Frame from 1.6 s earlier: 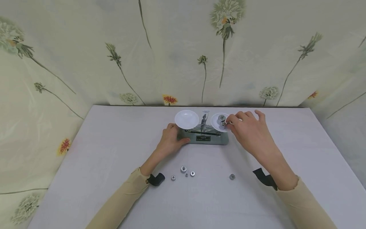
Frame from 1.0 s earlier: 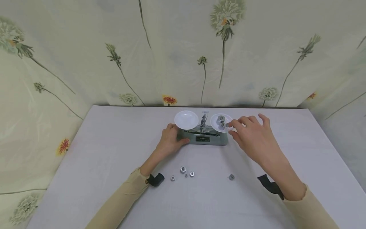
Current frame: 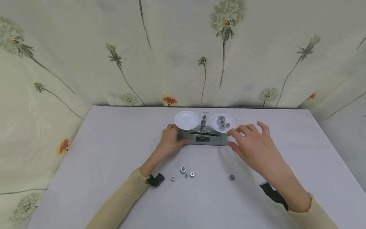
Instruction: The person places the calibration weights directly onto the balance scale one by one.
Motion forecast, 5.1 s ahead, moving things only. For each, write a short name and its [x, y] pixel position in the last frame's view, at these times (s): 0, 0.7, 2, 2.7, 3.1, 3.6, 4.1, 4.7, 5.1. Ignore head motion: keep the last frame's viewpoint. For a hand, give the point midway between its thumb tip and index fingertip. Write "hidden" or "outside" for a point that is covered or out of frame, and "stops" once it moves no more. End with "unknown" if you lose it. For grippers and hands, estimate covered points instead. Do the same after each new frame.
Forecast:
medium steel calibration weight: [232, 177] [232, 177] [232, 177] [232, 170] hidden hidden hidden hidden hidden
right hand: [235, 140] [233, 152] [235, 173] [234, 167] [234, 164] [234, 161] [233, 156] [233, 149] [232, 146]

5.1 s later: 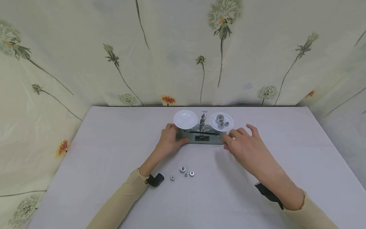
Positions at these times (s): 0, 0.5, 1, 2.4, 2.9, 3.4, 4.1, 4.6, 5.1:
right hand: [231, 145] [234, 140] [235, 133] [232, 127] [232, 127] [233, 126] [233, 125] [233, 125] [230, 133]

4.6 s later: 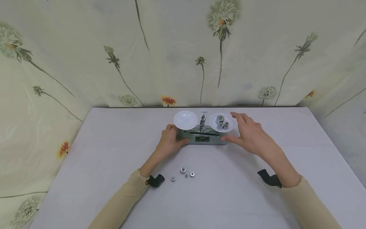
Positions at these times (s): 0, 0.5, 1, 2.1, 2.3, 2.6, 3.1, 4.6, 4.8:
left hand: [192, 132] [192, 132] [192, 132] [189, 135] [188, 137] [189, 139] [191, 149] [194, 168] [195, 170]
right hand: [233, 126] [230, 133] [227, 135] stops

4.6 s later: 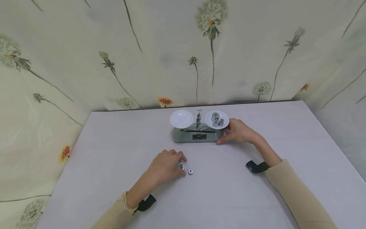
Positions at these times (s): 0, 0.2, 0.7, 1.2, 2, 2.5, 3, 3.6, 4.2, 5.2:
large silver calibration weight: [181, 167] [181, 167] [182, 168] [183, 168] [183, 167] [182, 163] [180, 158] [179, 149] [181, 142] [181, 130]
left hand: [191, 166] [192, 167] [192, 169] [191, 169] [190, 166] [190, 163] [189, 159] [189, 151] [191, 144] [191, 131]

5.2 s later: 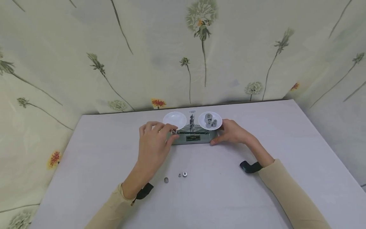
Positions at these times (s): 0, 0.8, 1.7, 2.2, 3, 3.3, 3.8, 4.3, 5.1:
large silver calibration weight: [174, 132] [173, 123] stops
left hand: [184, 133] [184, 124] [182, 122] [182, 121] [182, 122] [182, 122] [188, 127] [195, 137] [200, 148]

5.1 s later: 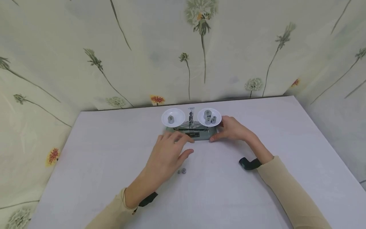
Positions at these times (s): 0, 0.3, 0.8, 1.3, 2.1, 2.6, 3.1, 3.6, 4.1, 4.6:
medium silver calibration weight: [184, 170] [184, 170] [184, 170] [184, 171] [185, 171] hidden hidden hidden hidden [186, 157]
left hand: [199, 145] [198, 148] [198, 158] [196, 165] [193, 172] [192, 171] [192, 171] [194, 169] [196, 164] [194, 157]

